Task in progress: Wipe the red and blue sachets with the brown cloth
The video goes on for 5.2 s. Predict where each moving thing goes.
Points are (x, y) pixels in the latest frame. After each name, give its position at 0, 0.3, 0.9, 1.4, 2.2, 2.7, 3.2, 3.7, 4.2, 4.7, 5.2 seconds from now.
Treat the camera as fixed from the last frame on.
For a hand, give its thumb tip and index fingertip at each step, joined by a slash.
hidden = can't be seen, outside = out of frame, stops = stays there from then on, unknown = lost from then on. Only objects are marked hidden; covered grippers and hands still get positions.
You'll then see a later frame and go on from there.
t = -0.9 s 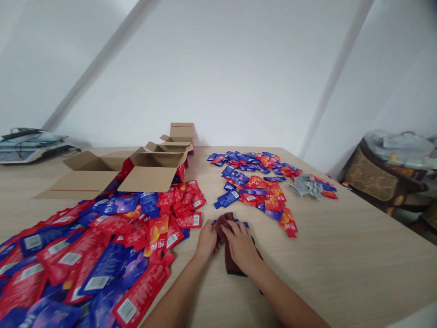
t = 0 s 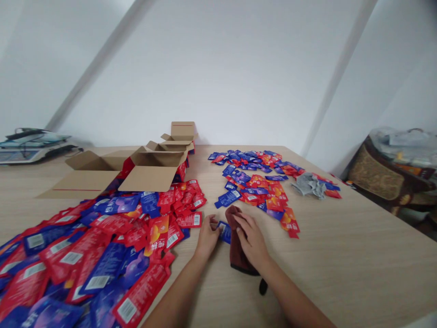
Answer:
brown cloth: (237, 242) (230, 253) (247, 235) (246, 235) (236, 239) (232, 244) (232, 245) (256, 230) (239, 237) (234, 243) (248, 232)
blue sachet: (226, 233) (245, 244) (188, 196) (123, 214) stops
blue sachet: (228, 198) (228, 198) (228, 198) (228, 198) (226, 230) (238, 222) (238, 222) (231, 221) (230, 231) (233, 223) (230, 227)
left hand: (221, 226)/(218, 218) (227, 231)/(230, 226) (177, 204)/(173, 206) (209, 204)/(207, 201) (223, 232)/(226, 240) (224, 232)/(226, 239) (225, 230)/(225, 241) (220, 224)/(224, 222) (226, 234)/(224, 225) (226, 234)/(222, 226) (225, 227)/(223, 230)
right hand: (241, 229)/(233, 216) (232, 240)/(222, 226) (252, 227)/(246, 216) (249, 225)/(245, 216) (237, 232)/(227, 222) (235, 233)/(224, 224) (237, 233)/(226, 222) (263, 217)/(258, 206) (239, 230)/(229, 223) (239, 234)/(228, 224) (252, 223)/(245, 214)

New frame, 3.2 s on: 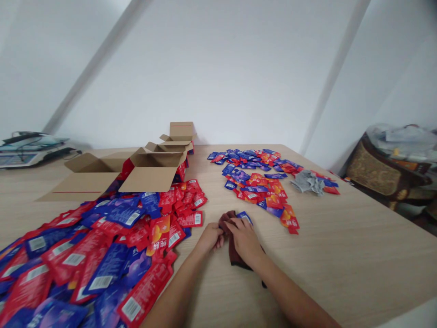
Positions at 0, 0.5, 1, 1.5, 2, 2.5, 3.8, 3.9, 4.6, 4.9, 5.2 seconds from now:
brown cloth: (234, 242) (257, 227) (240, 234) (236, 240) (248, 230) (248, 229) (237, 241) (234, 243) (236, 239) (249, 232) (245, 235)
blue sachet: (239, 220) (232, 219) (231, 229) (234, 221) (231, 225) (161, 204) (155, 202) stops
red sachet: (251, 196) (251, 196) (251, 196) (251, 196) (251, 196) (251, 196) (252, 223) (250, 224) (245, 218) (241, 214) (257, 213)
left hand: (226, 229)/(226, 239) (221, 222)/(225, 220) (228, 232)/(225, 223) (228, 232)/(223, 224) (226, 225)/(225, 228) (172, 208)/(167, 210) (227, 224)/(226, 220) (226, 227)/(224, 222) (227, 232)/(231, 231) (225, 231)/(230, 218) (229, 228)/(236, 223)
right hand: (238, 231)/(227, 221) (263, 214)/(258, 204) (239, 228)/(229, 221) (240, 231)/(228, 222) (253, 221)/(245, 212) (252, 221)/(245, 212) (239, 231)/(228, 218) (236, 234)/(226, 220) (243, 228)/(232, 217) (254, 221)/(245, 212) (249, 224)/(239, 216)

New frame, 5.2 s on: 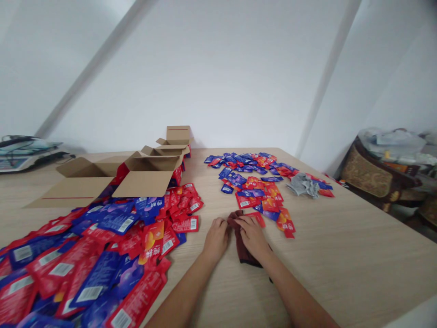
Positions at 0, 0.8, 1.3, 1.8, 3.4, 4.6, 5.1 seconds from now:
brown cloth: (241, 241) (251, 236) (228, 250) (234, 246) (246, 234) (241, 236) (251, 234)
red sachet: (253, 217) (237, 225) (239, 225) (238, 223) (119, 208) stops
red sachet: (247, 201) (247, 201) (247, 201) (247, 201) (247, 201) (229, 235) (238, 234)
left hand: (225, 233)/(233, 227) (226, 230)/(229, 232) (228, 230)/(227, 228) (230, 232)/(230, 237) (229, 201)/(228, 200) (228, 242)/(226, 232) (233, 234)/(233, 232)
right hand: (245, 228)/(235, 220) (254, 223)/(248, 216) (232, 235)/(222, 223) (239, 232)/(228, 222) (250, 221)/(243, 212) (245, 224)/(237, 214) (253, 223)/(244, 215)

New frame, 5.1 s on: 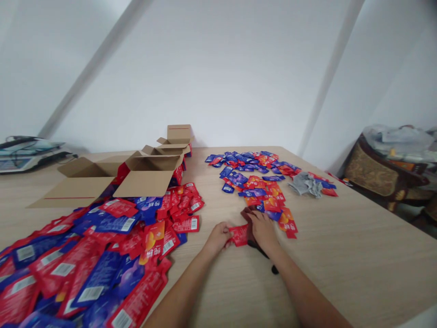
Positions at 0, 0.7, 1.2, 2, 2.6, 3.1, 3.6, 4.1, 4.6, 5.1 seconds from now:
brown cloth: (252, 234) (252, 233) (236, 240) (248, 232) (247, 231) (247, 230) (247, 229) (247, 229) (249, 228) (246, 233)
red sachet: (239, 235) (239, 234) (225, 222) (204, 205) (139, 201) stops
blue sachet: (228, 189) (228, 189) (228, 189) (228, 189) (228, 189) (228, 189) (228, 189) (235, 192) (231, 203) (231, 223)
left hand: (233, 234)/(233, 232) (236, 243)/(240, 227) unknown
right hand: (254, 223)/(245, 215) (257, 220)/(251, 210) (239, 229)/(229, 218) (253, 221)/(246, 213) (251, 220)/(245, 213) (251, 219)/(245, 212) (251, 219)/(246, 212) (252, 218)/(245, 212) (254, 216)/(249, 209) (245, 222)/(241, 215)

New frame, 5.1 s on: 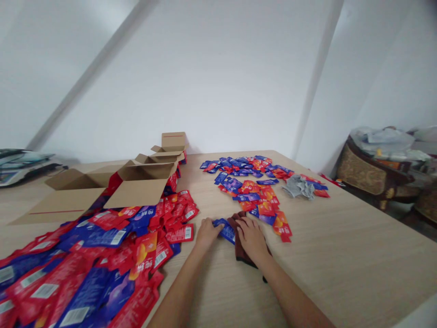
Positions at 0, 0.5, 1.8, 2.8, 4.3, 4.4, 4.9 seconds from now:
brown cloth: (240, 240) (228, 245) (245, 233) (245, 237) (228, 252) (235, 243) (232, 247)
blue sachet: (226, 230) (245, 230) (229, 220) (172, 203) (144, 215) stops
blue sachet: (247, 198) (247, 198) (247, 198) (247, 198) (237, 229) (225, 242) (223, 238)
left hand: (222, 224)/(216, 223) (224, 225)/(225, 222) (223, 223)/(225, 227) (176, 206)/(177, 204) (223, 249)/(226, 249) (223, 248)/(226, 247) (221, 239)/(224, 244)
right hand: (239, 228)/(236, 221) (232, 233)/(222, 221) (249, 223)/(244, 210) (247, 227)/(240, 219) (224, 244)/(216, 235) (236, 235)/(227, 228) (233, 238)/(224, 231)

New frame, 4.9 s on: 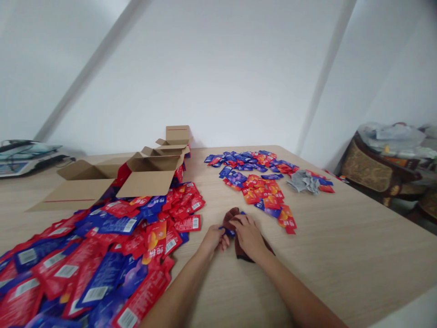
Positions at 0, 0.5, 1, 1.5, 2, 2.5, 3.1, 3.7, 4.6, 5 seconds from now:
brown cloth: (238, 237) (257, 225) (245, 228) (250, 229) (248, 229) (249, 230) (249, 227) (249, 225) (245, 233) (254, 229)
blue sachet: (229, 229) (234, 219) (231, 225) (234, 229) (186, 195) (181, 193) (176, 191) stops
red and orange sachet: (249, 197) (249, 197) (249, 197) (249, 197) (249, 197) (249, 197) (249, 197) hidden (229, 230) (229, 217)
left hand: (227, 229)/(230, 234) (221, 226)/(226, 221) (228, 229)/(222, 223) (228, 233)/(228, 232) (187, 202)/(185, 204) unknown
right hand: (239, 229)/(230, 222) (261, 212)/(259, 203) (245, 221)/(237, 215) (250, 220)/(243, 215) (250, 219)/(244, 211) (250, 219)/(244, 211) (249, 218)/(244, 210) (250, 216)/(245, 207) (244, 226)/(236, 220) (257, 215)/(254, 206)

